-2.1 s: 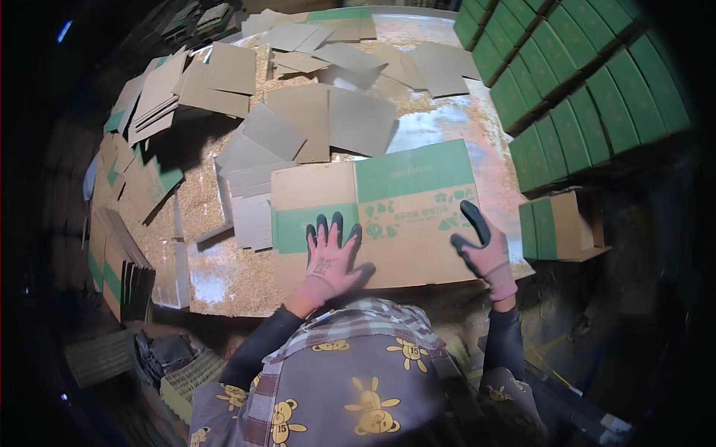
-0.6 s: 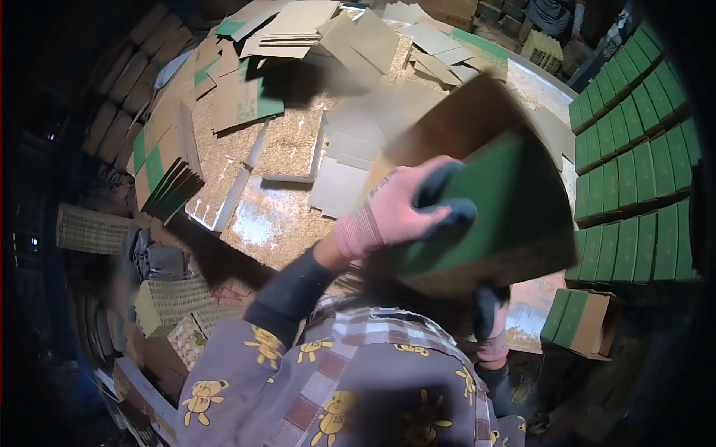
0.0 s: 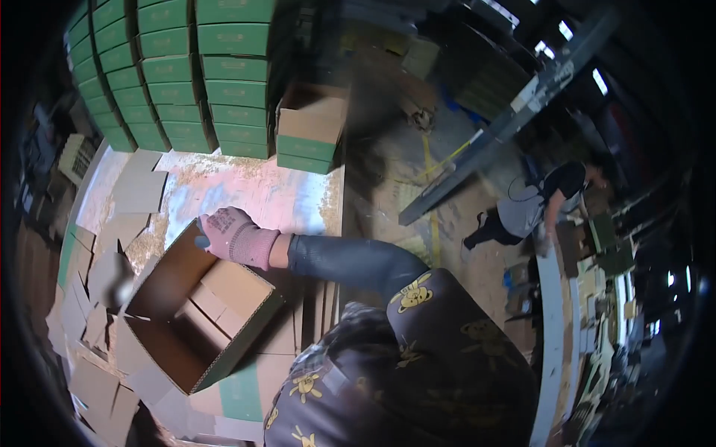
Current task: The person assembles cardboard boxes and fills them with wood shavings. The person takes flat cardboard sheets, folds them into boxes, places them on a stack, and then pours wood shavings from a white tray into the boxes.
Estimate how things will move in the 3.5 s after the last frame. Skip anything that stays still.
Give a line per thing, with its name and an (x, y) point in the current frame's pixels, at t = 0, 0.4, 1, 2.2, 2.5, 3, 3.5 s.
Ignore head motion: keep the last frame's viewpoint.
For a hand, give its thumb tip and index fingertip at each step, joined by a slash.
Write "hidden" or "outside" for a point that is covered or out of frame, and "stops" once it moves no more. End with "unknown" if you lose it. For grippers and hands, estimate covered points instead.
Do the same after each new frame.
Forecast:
green and brown cardboard box: (201, 307) (199, 337) (270, 335) (237, 301) (225, 331) (211, 321) (302, 125)
white tray of wood shavings: hidden hidden (184, 352) (230, 332) hidden hidden hidden
plain cardboard sheet: hidden hidden hidden (164, 369) (228, 331) (213, 332) hidden
left hand: (192, 343)/(170, 323) (170, 389)/(151, 381) (191, 429)/(165, 418) (232, 393)/(218, 383) (260, 365)/(244, 351) (213, 378)/(212, 369) (303, 146)/(276, 144)
right hand: (205, 246)/(209, 225) (208, 275)/(177, 244) (251, 288)/(207, 269) (232, 257)/(212, 259) (230, 260)/(204, 245) (232, 302)/(214, 268) (367, 92)/(370, 91)

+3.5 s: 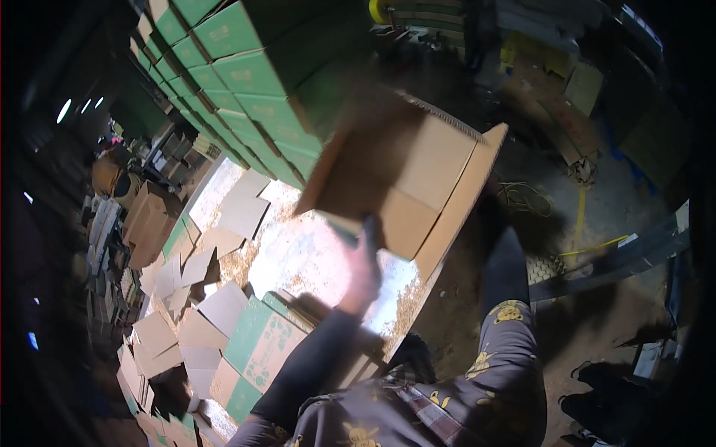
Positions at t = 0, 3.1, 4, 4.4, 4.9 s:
green and brown cardboard box: (397, 179) hidden (387, 199) stops
green and brown cardboard box: (263, 358) (266, 353) (295, 400) (239, 382) (238, 375)
white tray of wood shavings: hidden outside (224, 366) (263, 348) (303, 318)
plain cardboard sheet: hidden (234, 408) (234, 408) (234, 408) (199, 403)
left hand: (363, 229)/(339, 218) outside (206, 425)/(182, 410) (222, 403)/(208, 392) (216, 421)/(212, 420)
right hand: (473, 144)/(481, 139) (268, 323)/(252, 303) (274, 348)/(259, 329) (260, 351)/(231, 325) (248, 338)/(232, 320)

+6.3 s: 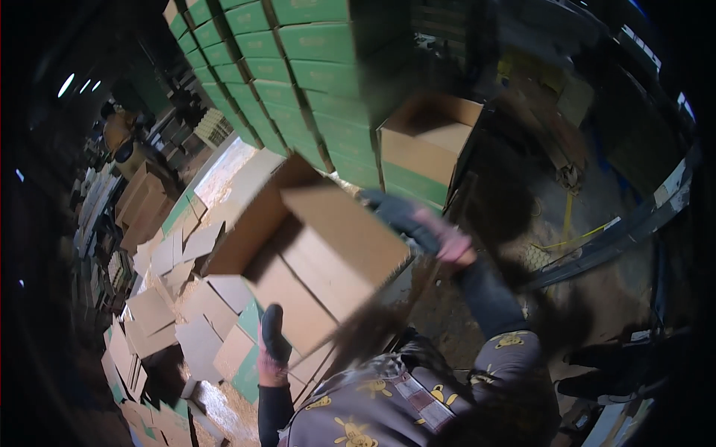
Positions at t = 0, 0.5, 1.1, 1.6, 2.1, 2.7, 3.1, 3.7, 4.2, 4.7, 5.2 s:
green and brown cardboard box: (308, 257) (423, 123) (431, 134) stops
green and brown cardboard box: (246, 346) (246, 346) (280, 351) (244, 397) (252, 360) (221, 378) (274, 371) (281, 345) (269, 346) (315, 380) (264, 344)
white tray of wood shavings: (201, 434) (201, 434) (201, 434) (201, 434) (201, 434) (201, 434) (201, 434) (274, 417) (223, 434) (220, 370) (252, 345)
left hand: (282, 323)/(279, 308) (416, 146)/(409, 152) (294, 405)/(264, 393) (226, 437)/(228, 419) (257, 426)/(251, 401) (210, 386)/(168, 362) (185, 403)/(172, 395) (250, 431)/(242, 442) outside (200, 393)/(196, 378) (245, 376)/(242, 367)
right hand: (386, 218)/(366, 197) (487, 144)/(493, 137) (354, 305)/(351, 299) (261, 308)/(255, 289) (236, 341)/(208, 312) (323, 372)/(294, 345) (312, 346)/(286, 320) (310, 310)/(289, 300) (292, 311)/(269, 296) (316, 327)/(300, 315) (284, 309)/(255, 286)

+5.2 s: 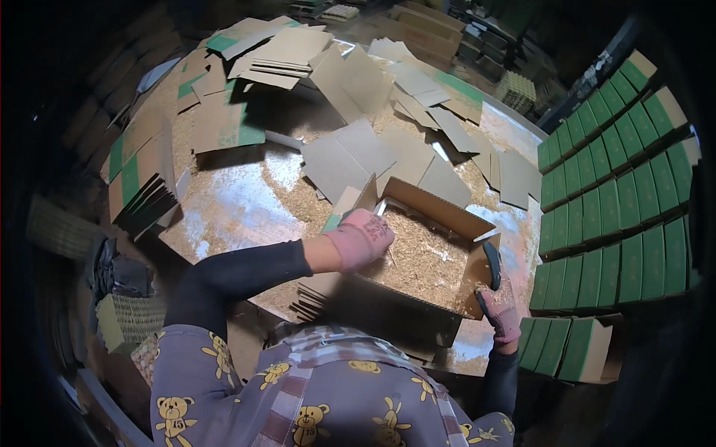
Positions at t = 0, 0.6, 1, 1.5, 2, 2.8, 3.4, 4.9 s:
green and brown cardboard box: (420, 263) (425, 250) (423, 256) (417, 257) (421, 254) (576, 312) (611, 356) (611, 356)
green and brown cardboard box: (337, 240) (337, 240) (337, 240) (337, 240) (337, 240) (337, 240) (337, 240) (417, 276)
plain cardboard sheet: (345, 160) (362, 168) (367, 149) (425, 136) (417, 256) (573, 260) hidden hidden
left hand: (373, 248)/(378, 238) (340, 180)/(323, 166) (351, 160)/(349, 166) (391, 141)/(390, 126) (378, 259)/(400, 252) (505, 275)/(508, 252) (563, 307)/(568, 293) (369, 258)/(374, 223)
right hand: (483, 291)/(492, 252) (476, 282)/(481, 258) (473, 283)/(478, 251) (478, 276)/(483, 255) (481, 265)/(488, 242) (600, 366)/(609, 345) (574, 396)/(577, 395) (414, 331)/(453, 276)

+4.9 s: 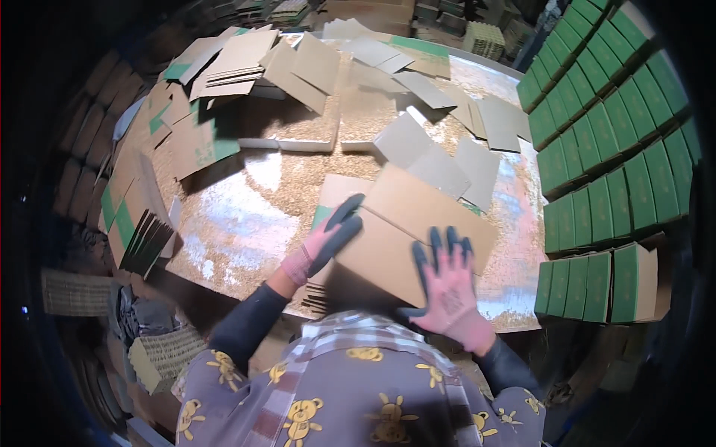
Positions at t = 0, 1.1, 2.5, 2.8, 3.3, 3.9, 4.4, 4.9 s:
green and brown cardboard box: (414, 240) (373, 208) (375, 243) (384, 229) (417, 225) (399, 208) (388, 210) (581, 225)
white tray of wood shavings: (364, 121) (366, 136) (417, 178) (416, 189) (410, 234) (444, 221) hidden hidden
plain cardboard sheet: hidden hidden hidden hidden (328, 95) (402, 212) (388, 213) (568, 204)
left hand: (357, 233)/(354, 197) (309, 220)/(301, 191) (337, 152)/(347, 152) (347, 168)/(348, 150) (307, 121)/(305, 111) (359, 244)/(367, 234) (342, 197)/(337, 184) (463, 193)/(461, 162)
right hand: (419, 297)/(445, 231) (381, 124)/(387, 121) (484, 201)/(479, 182) (462, 197)/(477, 174) (446, 254)/(465, 243) (474, 203)/(476, 180) (426, 216)/(448, 204) (631, 299)/(637, 271)

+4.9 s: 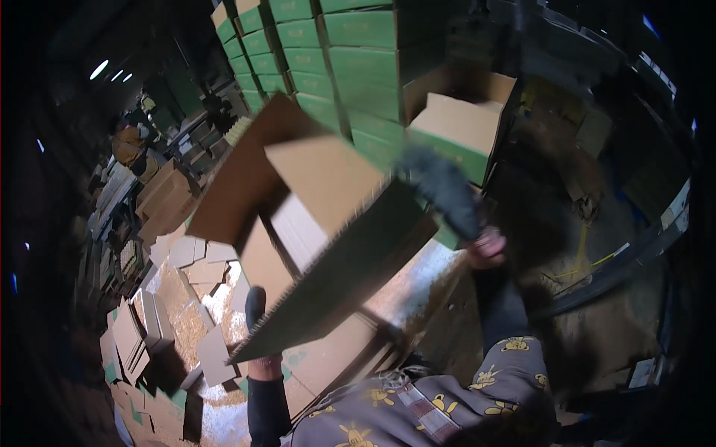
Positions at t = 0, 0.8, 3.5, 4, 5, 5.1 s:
green and brown cardboard box: (313, 229) (463, 98) (463, 98) hidden hidden hidden
green and brown cardboard box: (324, 358) (324, 358) (271, 376) (266, 364) stops
white tray of wood shavings: (184, 343) (184, 343) (184, 343) (207, 340) (203, 337) (199, 328)
left hand: (265, 301)/(250, 284) (230, 299)/(218, 289) (241, 399)/(219, 381) (243, 407)/(226, 393) (235, 400)/(223, 391) (233, 400)/(221, 390)
right hand: (435, 179)/(412, 156) (432, 270)/(435, 258) (245, 306)/(245, 300) (222, 318)/(227, 309) (210, 306)/(212, 309) (209, 296)/(211, 298)

